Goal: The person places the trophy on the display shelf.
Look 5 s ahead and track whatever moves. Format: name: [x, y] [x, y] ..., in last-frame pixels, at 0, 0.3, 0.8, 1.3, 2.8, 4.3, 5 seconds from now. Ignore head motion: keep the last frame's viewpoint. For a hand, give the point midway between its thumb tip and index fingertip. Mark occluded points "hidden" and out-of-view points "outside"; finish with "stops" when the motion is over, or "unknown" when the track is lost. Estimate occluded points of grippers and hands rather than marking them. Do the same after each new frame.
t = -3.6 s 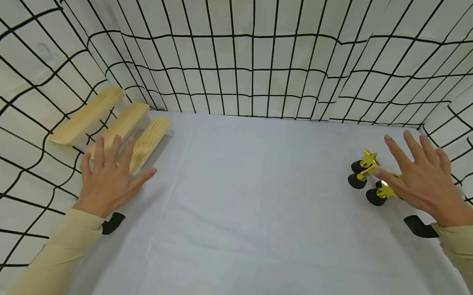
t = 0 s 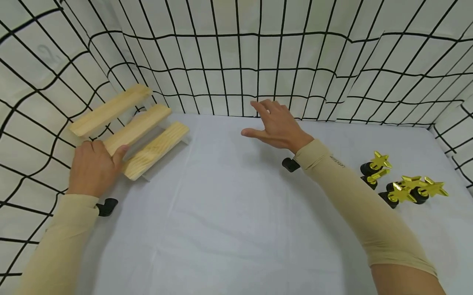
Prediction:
three-tier wooden display shelf: [136, 130] [140, 130] [149, 130] [157, 133] [173, 139] [201, 142] [220, 141]
left hand: [107, 153] [108, 150] [115, 146] [121, 145] [143, 152] [170, 153] [187, 150]
right hand: [239, 118] [228, 119] [202, 119] [186, 126] [193, 141] [220, 146] [237, 147]

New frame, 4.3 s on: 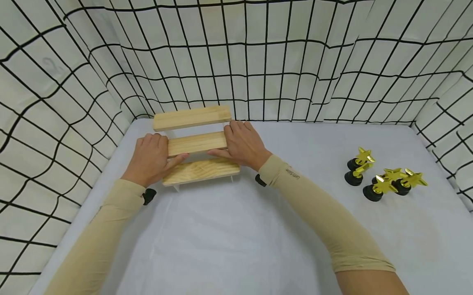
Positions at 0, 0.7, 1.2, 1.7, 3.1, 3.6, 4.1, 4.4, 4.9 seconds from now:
three-tier wooden display shelf: [196, 143] [214, 142] [229, 140] [243, 139] [274, 140] [278, 142] stops
left hand: [167, 154] [183, 152] [198, 150] [212, 146] [241, 145] [244, 147] stops
right hand: [213, 147] [230, 147] [245, 146] [257, 144] [288, 147] [291, 148] [296, 148] [302, 139] [346, 125]

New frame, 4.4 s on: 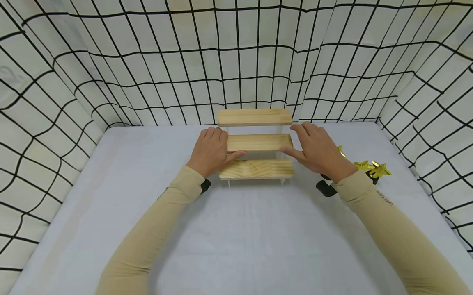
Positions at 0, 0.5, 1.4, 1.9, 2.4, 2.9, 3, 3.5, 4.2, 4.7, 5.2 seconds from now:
gold star trophy with black base: [377, 173] [377, 173] [377, 173] [377, 173] [377, 173] [377, 173] [377, 173] [375, 172] [375, 171] [377, 168] [385, 166]
right hand: [277, 139] [315, 124] [389, 129] [383, 152] [372, 164] [362, 171] [361, 172] [361, 173] [362, 173] [364, 171] [372, 167]

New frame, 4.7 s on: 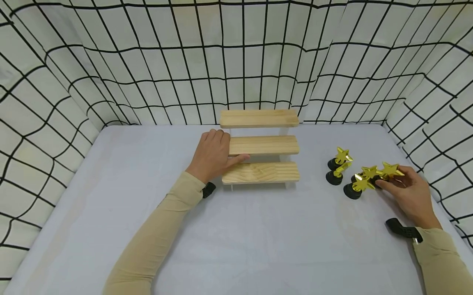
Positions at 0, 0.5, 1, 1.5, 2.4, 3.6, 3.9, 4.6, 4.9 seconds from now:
gold star trophy with black base: [387, 174] [395, 172] [404, 163] [405, 155] [392, 147] [354, 145] [339, 147] [304, 154] [292, 155]
right hand: [371, 176] [380, 172] [389, 165] [391, 158] [376, 151] [341, 150] [328, 152] [293, 157] [281, 158]

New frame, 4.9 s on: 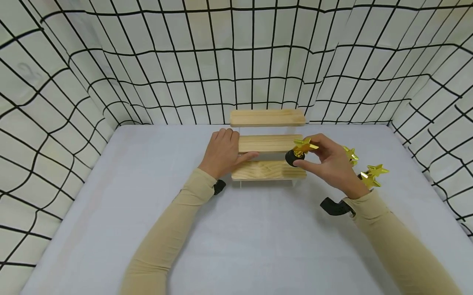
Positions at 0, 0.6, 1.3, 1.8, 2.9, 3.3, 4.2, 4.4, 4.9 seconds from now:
gold star trophy with black base: [299, 152] [275, 158] [257, 164] [252, 167] stops
right hand: [289, 155] [265, 161] [247, 166] [242, 169] [242, 166] [242, 167] [262, 164] [269, 162] [292, 157]

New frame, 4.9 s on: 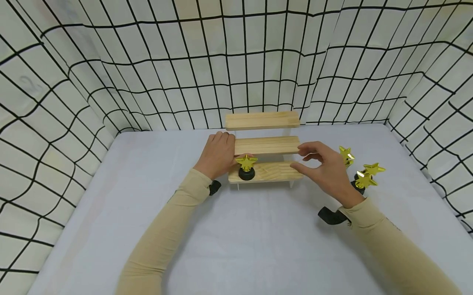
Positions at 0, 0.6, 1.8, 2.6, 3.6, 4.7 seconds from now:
right hand: [286, 158] [319, 151] [358, 147] [370, 152] [371, 162] [362, 171]

